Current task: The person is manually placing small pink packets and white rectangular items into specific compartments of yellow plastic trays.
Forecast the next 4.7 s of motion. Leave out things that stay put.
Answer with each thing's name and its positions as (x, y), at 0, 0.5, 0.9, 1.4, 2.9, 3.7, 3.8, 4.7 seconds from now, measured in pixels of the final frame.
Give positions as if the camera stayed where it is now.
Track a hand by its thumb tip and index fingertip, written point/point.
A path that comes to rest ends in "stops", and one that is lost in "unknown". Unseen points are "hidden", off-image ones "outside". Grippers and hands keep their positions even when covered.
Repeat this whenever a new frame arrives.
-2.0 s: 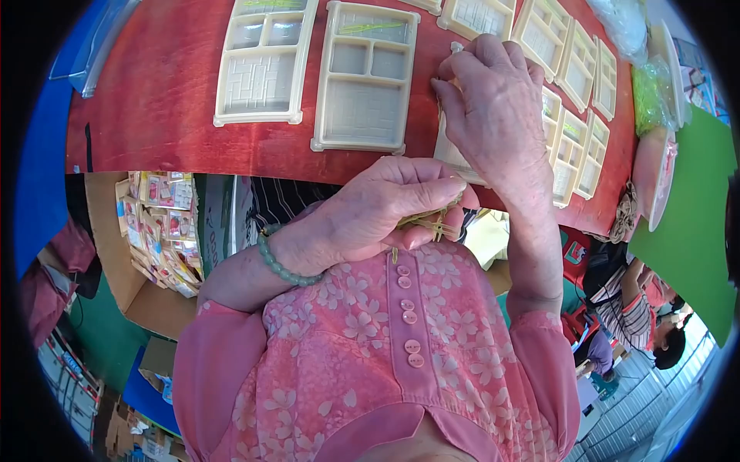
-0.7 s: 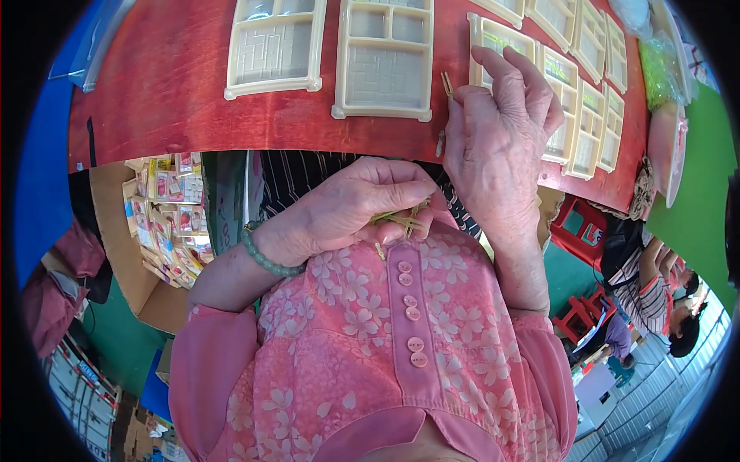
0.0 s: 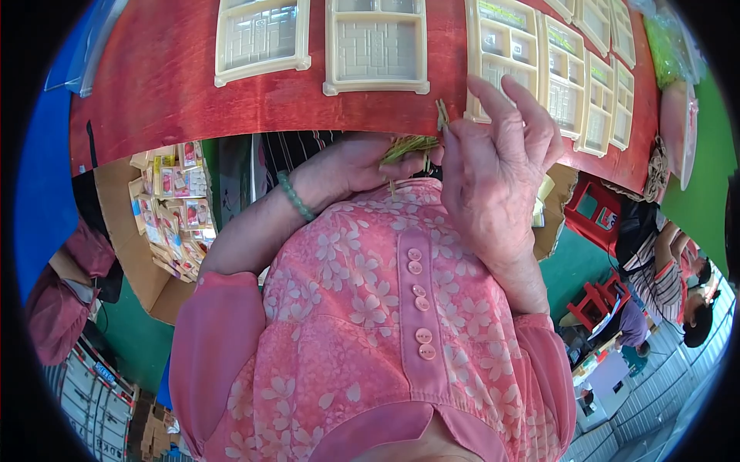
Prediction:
bunch of thin green sticks: (409, 148) (411, 165) (451, 183) (578, 215) hidden hidden hidden hidden
pair of thin green sticks: (443, 113) (420, 157) hidden hidden hidden hidden hidden hidden
left hand: (422, 117)/(443, 135) (432, 141)/(443, 159) (479, 170)/(474, 195) (598, 209)/(588, 231) (702, 115)/(694, 109) (679, 147)/(674, 127) (678, 144)/(675, 126) (680, 127)/(673, 122)
right hand: (463, 138)/(464, 128) (443, 180)/(441, 162) (530, 195)/(542, 193) (551, 203)/(549, 202) (643, 210)/(640, 207) (675, 145)/(672, 158) (673, 140)/(671, 152) (687, 157)/(682, 158)

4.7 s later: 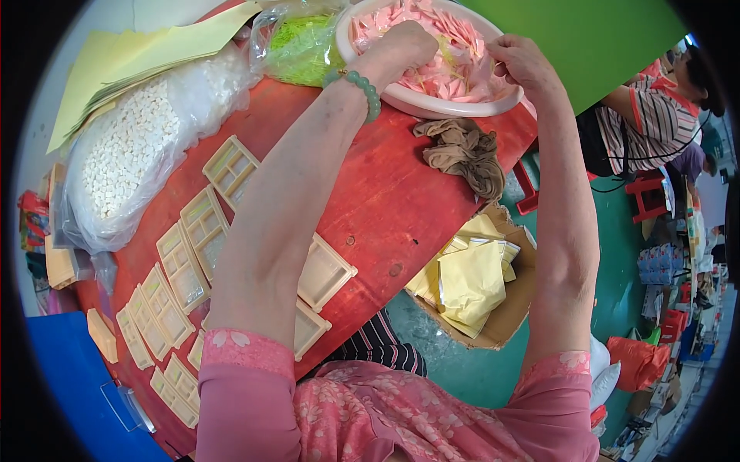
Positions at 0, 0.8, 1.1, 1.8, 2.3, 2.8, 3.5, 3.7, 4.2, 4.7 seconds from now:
left hand: (432, 47)/(426, 58) (429, 57)/(420, 58) (431, 46)/(419, 46) (282, 4)/(289, 11) (340, 11)/(335, 8) (428, 51)/(437, 38) (421, 41)/(426, 40) (433, 34)/(431, 31) (448, 21)/(427, 24) (441, 8)/(443, 15)
right hand: (481, 48)/(483, 58) (438, 53)/(441, 52) (441, 33)/(451, 38) (312, 13)/(330, 13) (449, 71)/(452, 71) (445, 73)/(444, 68) (463, 56)/(461, 57) (470, 38)/(468, 48) (497, 26)/(491, 28) (478, 13)/(473, 20)

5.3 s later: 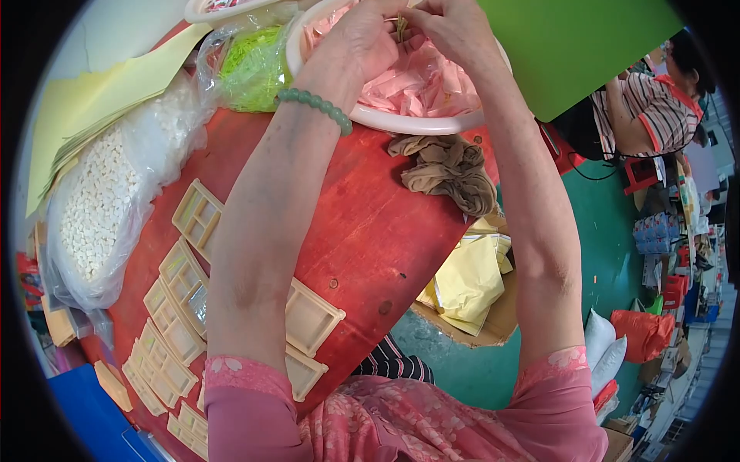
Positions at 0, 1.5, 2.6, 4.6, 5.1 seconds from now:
bunch of thin green sticks: (400, 25) hidden (339, 16) hidden hidden
left hand: (404, 2)/(416, 4) outside/(385, 7) (301, 0)/(323, 9) (335, 31)/(337, 26) (342, 27)/(337, 29)
right hand: (410, 11)/(418, 22) (424, 36)/(423, 34) (455, 94)/(445, 88) unknown

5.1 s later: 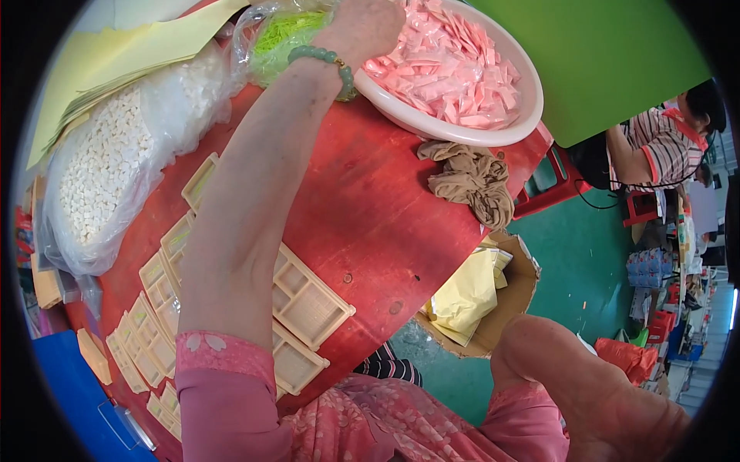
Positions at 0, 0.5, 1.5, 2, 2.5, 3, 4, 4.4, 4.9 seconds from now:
bunch of pink packets: hidden hidden hidden hidden hidden (454, 56) (380, 19) (396, 21) (418, 32)
left hand: (382, 26)/(376, 28) (369, 18)/(369, 19) (378, 17)/(372, 19) outside outside/(289, 1) outside/(303, 1) outside/(404, 7) (424, 21)/(416, 9) (450, 37)/(441, 19)

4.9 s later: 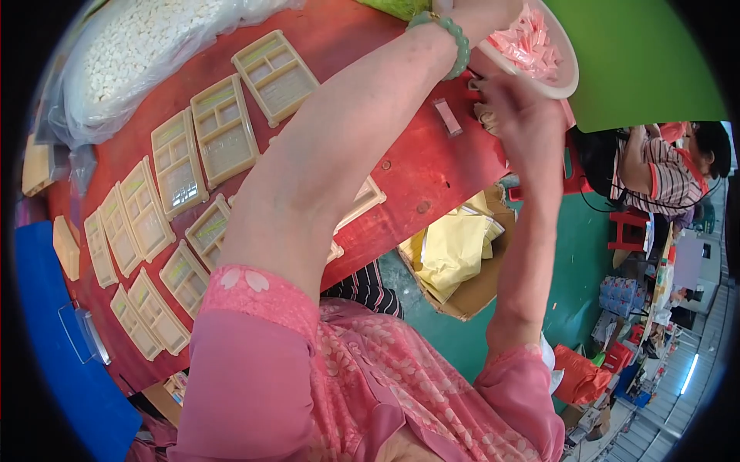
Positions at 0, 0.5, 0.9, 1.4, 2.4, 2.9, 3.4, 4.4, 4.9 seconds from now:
bunch of pink packets: outside (504, 6) (515, 19) (490, 5) (192, 295) (223, 291) (220, 279) (211, 296) (204, 304)
small pink packet: (447, 117) (433, 111) hidden hidden (343, 143) (326, 138) (299, 161) stops
small pink packet: hidden hidden hidden hidden hidden hidden (250, 277) (296, 183) hidden
small pink packet: hidden hidden hidden hidden hidden hidden hidden (225, 309) (231, 260)
left hand: (510, 5)/outside (496, 7)/outside (501, 33)/(499, 3) (483, 1)/outside (195, 298)/(184, 268) (237, 293)/(214, 296) (239, 281)/(223, 266) (233, 299)/(213, 298) (218, 304)/(211, 293)
right hand: (485, 87)/(492, 77) (433, 115)/(445, 116) (539, 78)/(543, 67) (544, 32)/(544, 34) (360, 135)/(353, 127) (335, 125)/(330, 120) (268, 279)/(248, 253) (302, 170)/(299, 161) (245, 246)/(231, 227)

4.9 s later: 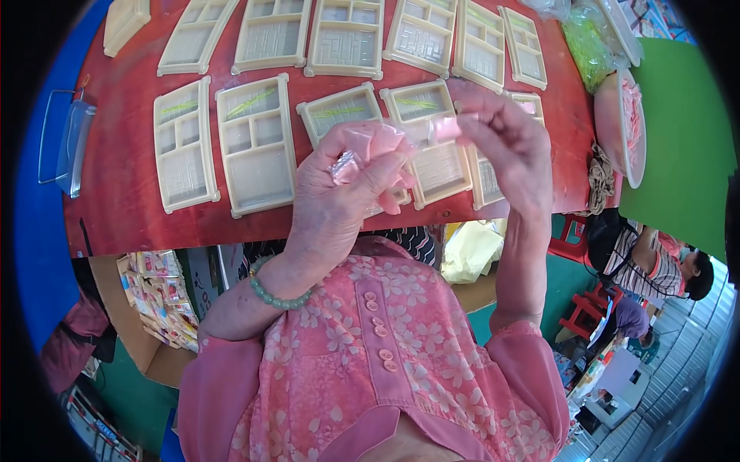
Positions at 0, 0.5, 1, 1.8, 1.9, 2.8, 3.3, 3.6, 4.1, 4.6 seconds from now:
bunch of pink packets: (365, 150) (349, 150) (321, 156) (267, 177) (266, 177) (235, 196) (194, 200) (178, 215) (175, 209) (173, 186)
small pink packet: (447, 128) (410, 106) (387, 112) (387, 112) (387, 112) (387, 112) (387, 112) (387, 112) (387, 112) hidden
small pink packet: hidden (387, 159) (375, 161) (326, 115) (305, 122) stops
small pink packet: hidden hidden hidden (311, 201) (309, 198) (246, 96) (230, 99) stops
small pink packet: hidden hidden hidden hidden hidden (237, 177) (184, 175) (164, 106) (161, 112) (155, 113)
small pink packet: hidden hidden hidden hidden hidden hidden hidden (188, 180) (184, 164) (201, 39)
left hand: (398, 160)/(392, 144) (373, 158)/(369, 147) (347, 162)/(347, 149) (293, 178)/(288, 180) (290, 179)/(289, 168) (255, 187)/(254, 188) (206, 186)/(210, 201) (185, 195)/(195, 209) (185, 187)/(187, 205) (179, 167)/(189, 161)
right hand: (457, 128)/(456, 104) (430, 100)/(433, 89) (400, 140)/(393, 106) (356, 118)/(366, 107) (336, 165)/(342, 150) (262, 88)/(263, 70) (217, 155)/(214, 140) (178, 90)/(178, 71) (184, 103)/(185, 86) (201, 22)/(203, 18)

